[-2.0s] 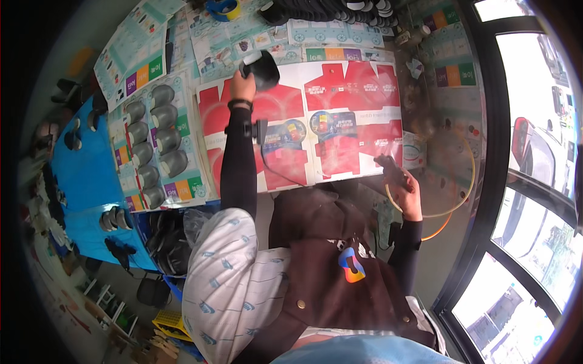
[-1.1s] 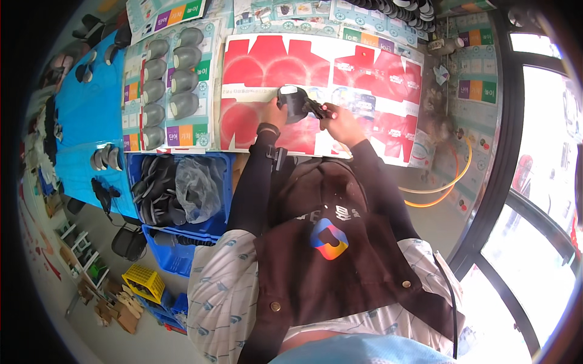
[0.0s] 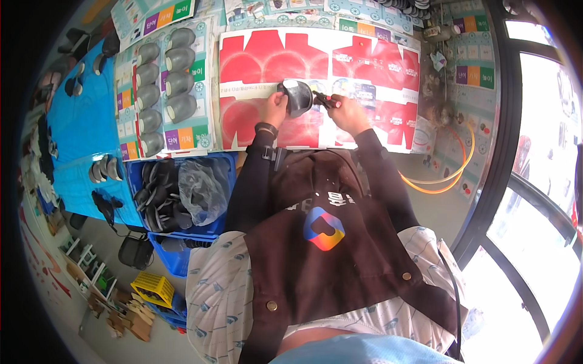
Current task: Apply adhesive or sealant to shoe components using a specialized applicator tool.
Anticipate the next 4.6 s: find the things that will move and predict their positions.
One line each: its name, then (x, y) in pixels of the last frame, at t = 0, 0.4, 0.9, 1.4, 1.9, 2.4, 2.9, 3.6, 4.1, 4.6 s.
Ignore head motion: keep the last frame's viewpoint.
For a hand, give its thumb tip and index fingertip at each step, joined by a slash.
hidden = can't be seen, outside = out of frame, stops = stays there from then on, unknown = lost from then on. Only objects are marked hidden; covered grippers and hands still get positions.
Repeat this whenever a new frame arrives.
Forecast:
adhesive spray gun: (326, 101) (321, 106) (327, 108) (330, 101) (331, 101) (319, 92) (316, 90) (311, 98) (348, 89) (358, 105)
black shoe heel piece with white patch: (297, 97) (294, 98) (297, 98) (299, 99) (295, 98) (292, 99) (292, 99) (292, 99) (292, 95) (241, 109)
left hand: (285, 95)/(285, 94) (280, 95)/(280, 95) (283, 95)/(279, 92) (290, 94)/(282, 93) (284, 96)/(272, 94) (258, 99)/(256, 101) (239, 107)/(238, 108) (242, 105)/(243, 105) (275, 93)/(275, 96) (232, 120)/(228, 119)
right hand: (330, 106)/(329, 101) (321, 107)/(324, 108) (330, 107)/(324, 110) (334, 100)/(335, 105) (326, 115)/(324, 108) (312, 99)/(311, 98) (314, 99)/(312, 101) (310, 106)/(308, 102) (345, 101)/(345, 92) (366, 111)/(359, 105)

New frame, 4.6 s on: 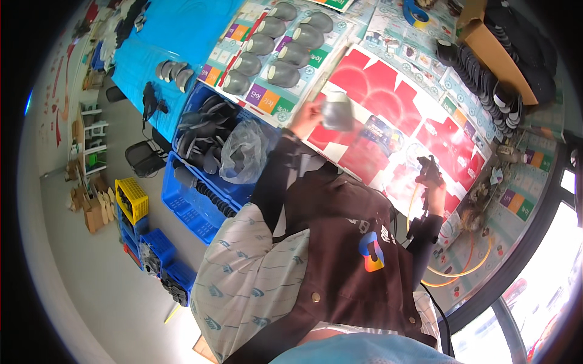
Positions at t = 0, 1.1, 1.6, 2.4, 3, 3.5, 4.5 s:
adhesive spray gun: (428, 171) (450, 218) (443, 227) stops
black shoe heel piece with white patch: (337, 112) (278, 95) (278, 95) (278, 95) (275, 97) stops
left hand: (322, 115)/(319, 112) (257, 129)/(254, 124) (229, 114)/(231, 111) (229, 86)/(229, 84) (226, 83)/(227, 85) (228, 82)/(233, 80) (232, 101)/(236, 92)
right hand: (427, 180)/(424, 173) (442, 215)/(455, 222) (384, 137)/(383, 128) (321, 104)/(319, 103) (322, 97)/(322, 95) (310, 103)/(317, 102) (318, 93)/(324, 87)

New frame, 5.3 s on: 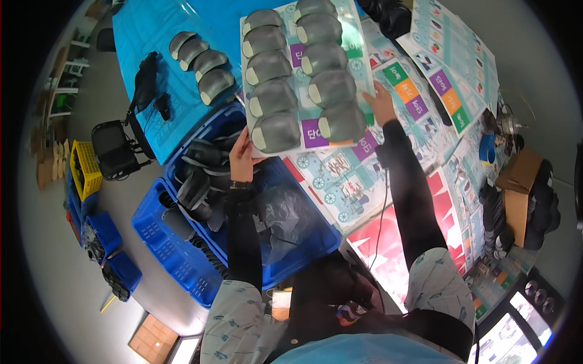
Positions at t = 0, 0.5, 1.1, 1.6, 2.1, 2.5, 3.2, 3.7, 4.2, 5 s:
black shoe heel piece with white patch: (342, 123) (325, 65) (322, 40) (324, 35) hidden hidden hidden hidden hidden hidden
printed sheet with rows of heel pieces: (301, 71) (277, 44) (281, 36) (291, 24) stops
stack of black shoe heel pieces: (493, 209) (493, 209) (493, 209) (493, 209) (493, 209) (493, 209) (493, 209) (493, 209) (492, 199) (480, 194)
black shoe heel piece with white patch: hidden hidden hidden hidden hidden hidden (492, 204) (492, 204) (482, 183) (479, 191)
left hand: (254, 142)/(251, 127) (258, 107)/(252, 97) (261, 83)/(259, 76) (265, 114)/(269, 108) (351, 222)/(356, 207) (409, 271)/(412, 256) (465, 274)/(467, 265) (478, 195)/(478, 183) (477, 174)/(474, 166) (461, 170)/(461, 160)
right hand: (365, 94)/(368, 84) (334, 37)/(336, 27) (332, 63)/(330, 65) (317, 76)/(320, 72) (444, 288)/(447, 281) (361, 337)/(360, 337) (411, 328)/(410, 328) (482, 246)/(485, 242) (482, 218)/(489, 219) (475, 211)/(488, 205)

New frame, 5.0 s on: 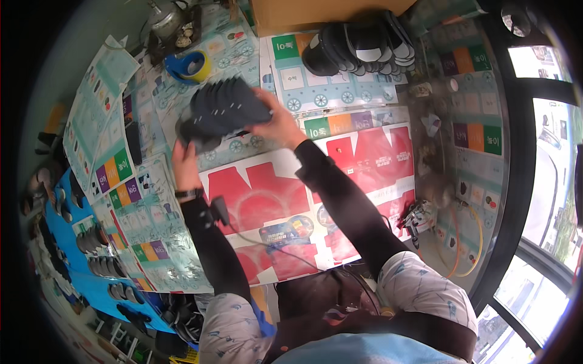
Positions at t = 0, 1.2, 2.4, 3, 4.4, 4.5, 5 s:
stack of black shoe heel pieces: (223, 111) (206, 139) stops
black shoe heel piece with white patch: (255, 102) (280, 94) (246, 116) stops
black shoe heel piece with white patch: (319, 57) (319, 57) (319, 57) (311, 50) (308, 113) (315, 82) (322, 51)
black shoe heel piece with white patch: (196, 136) (185, 169) stops
left hand: (189, 140)/(183, 131) (184, 174)/(177, 166) (176, 186)/(164, 180) (173, 195)/(161, 186) (241, 206)/(228, 184) (237, 213)/(227, 194) (234, 226)/(231, 210)
right hand: (245, 130)/(249, 88) (299, 117)/(311, 114) (313, 88)/(320, 73) (322, 64)/(328, 63) (328, 112)/(329, 112) (325, 90)/(330, 90) (331, 61)/(337, 68)

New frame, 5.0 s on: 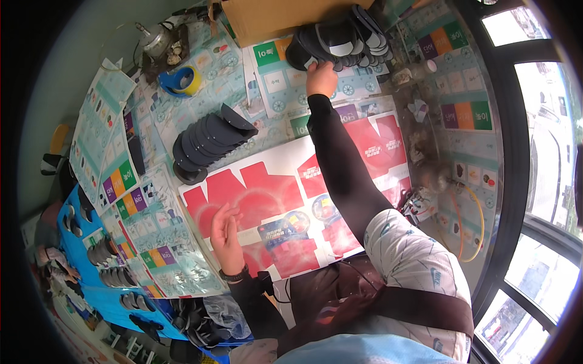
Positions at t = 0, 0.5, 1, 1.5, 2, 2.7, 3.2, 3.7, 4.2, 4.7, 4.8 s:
adhesive spray gun: (410, 204) (410, 204) (410, 204) (410, 204) (410, 204) (410, 204) (410, 204) (407, 197) (391, 233) (307, 254) (304, 251)
stack of black shoe heel pieces: (208, 141) (208, 141) (208, 141) (208, 138) (212, 148) (218, 169) stops
black shoe heel piece with white patch: (239, 120) (239, 120) (239, 120) (234, 119) (237, 136) (248, 152) stops
black shoe heel piece with white patch: (189, 173) (189, 173) (189, 173) (196, 163) (195, 162) (269, 304) (257, 319) (267, 271) (273, 230) (282, 222) (283, 224)
left hand: (231, 219)/(228, 205) (238, 212)/(238, 202) (241, 213)/(238, 201) (194, 166)/(194, 168) (186, 166)/(182, 168) (266, 312)/(263, 302) (252, 322)/(245, 319) (261, 279)/(259, 272) (267, 241)/(262, 238) (271, 234)/(269, 226) (271, 236)/(269, 229)
right hand: (314, 62)/(321, 68) (308, 61)/(323, 68) (294, 54)/(291, 50) (227, 126)/(239, 109) (233, 153)/(240, 123) (398, 246)/(401, 237) (396, 279)/(397, 280) (403, 204)/(412, 190) (394, 245)/(392, 226) (317, 261)/(311, 251) (313, 258)/(309, 249)

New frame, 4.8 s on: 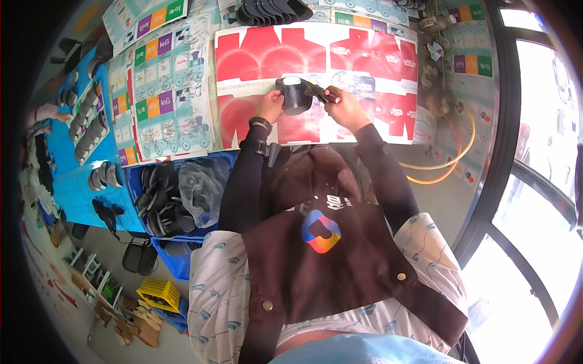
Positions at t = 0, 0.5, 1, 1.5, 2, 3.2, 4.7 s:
adhesive spray gun: (322, 94) (318, 94) (328, 91) (321, 103) (322, 107) (320, 97) (311, 104)
left hand: (283, 96)/(282, 93) (282, 96)/(280, 94) (285, 96)/(282, 93) (280, 95)/(279, 93) (282, 95)/(280, 92) (283, 92)/(273, 92) (268, 93)/(267, 95)
right hand: (327, 104)/(324, 98) (323, 98)/(323, 100) (331, 91)/(331, 95) (324, 101)/(325, 105) (324, 109)/(324, 111) (321, 110)/(319, 102) (314, 105)/(311, 106)

